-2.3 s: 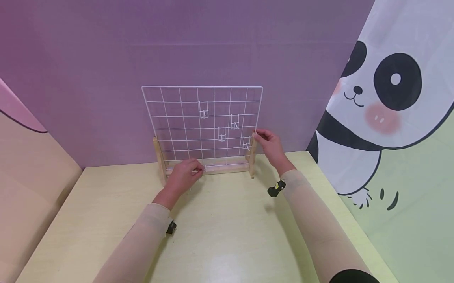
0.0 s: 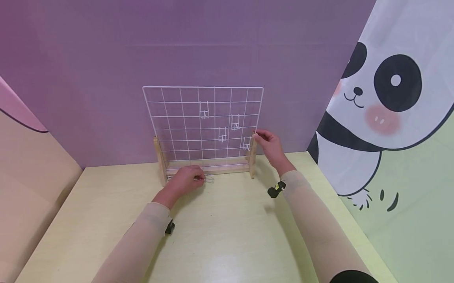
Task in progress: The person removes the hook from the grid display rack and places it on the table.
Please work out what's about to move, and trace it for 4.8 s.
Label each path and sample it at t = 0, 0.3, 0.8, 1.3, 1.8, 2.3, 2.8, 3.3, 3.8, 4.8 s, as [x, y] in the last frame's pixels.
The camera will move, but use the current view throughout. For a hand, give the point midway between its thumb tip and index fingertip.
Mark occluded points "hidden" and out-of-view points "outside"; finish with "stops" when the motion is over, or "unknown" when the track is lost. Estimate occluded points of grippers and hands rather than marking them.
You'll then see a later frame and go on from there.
left hand: [199, 180] [200, 181] [200, 183] [199, 184] [199, 185] [198, 184] [200, 177] [199, 157] [198, 135] [202, 117]

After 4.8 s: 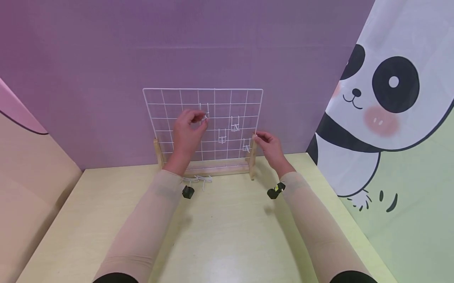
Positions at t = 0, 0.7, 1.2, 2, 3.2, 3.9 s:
white wire hook: [204, 113] [205, 113] [205, 111] [206, 110] [203, 131] [203, 142]
left hand: [201, 118] [204, 119] [203, 116] [202, 115] [199, 134] [198, 146]

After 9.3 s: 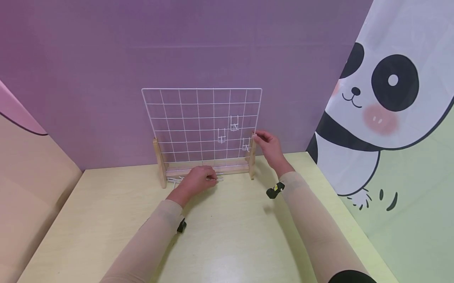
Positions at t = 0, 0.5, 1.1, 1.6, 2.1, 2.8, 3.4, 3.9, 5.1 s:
left hand: [211, 180] [211, 182] [211, 184] [210, 184] [212, 176] [212, 150] [217, 144] [217, 143] [213, 136]

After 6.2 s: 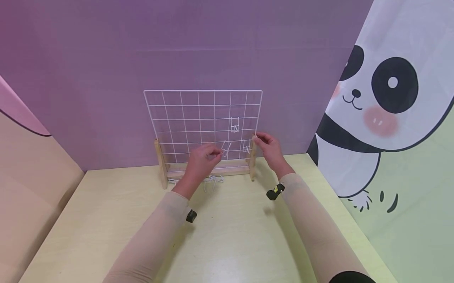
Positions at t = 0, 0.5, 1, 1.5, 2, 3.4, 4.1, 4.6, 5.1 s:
white wire hook: [226, 149] [229, 156] [229, 158] [230, 161] [231, 167] [232, 173] [233, 177] stops
left hand: [216, 154] [219, 160] [221, 163] [221, 165] [221, 168] [223, 176] [223, 177] [224, 180] [225, 182]

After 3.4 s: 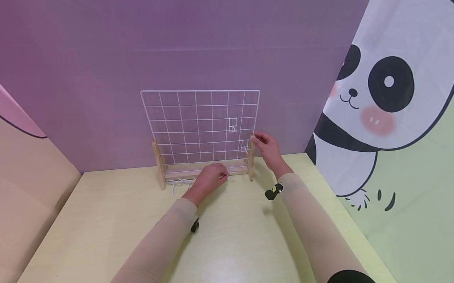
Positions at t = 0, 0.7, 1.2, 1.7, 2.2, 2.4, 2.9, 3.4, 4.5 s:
left hand: [221, 176] [222, 178] [222, 180] [224, 183] [223, 184] [223, 184] [223, 183] [222, 182] [223, 144]

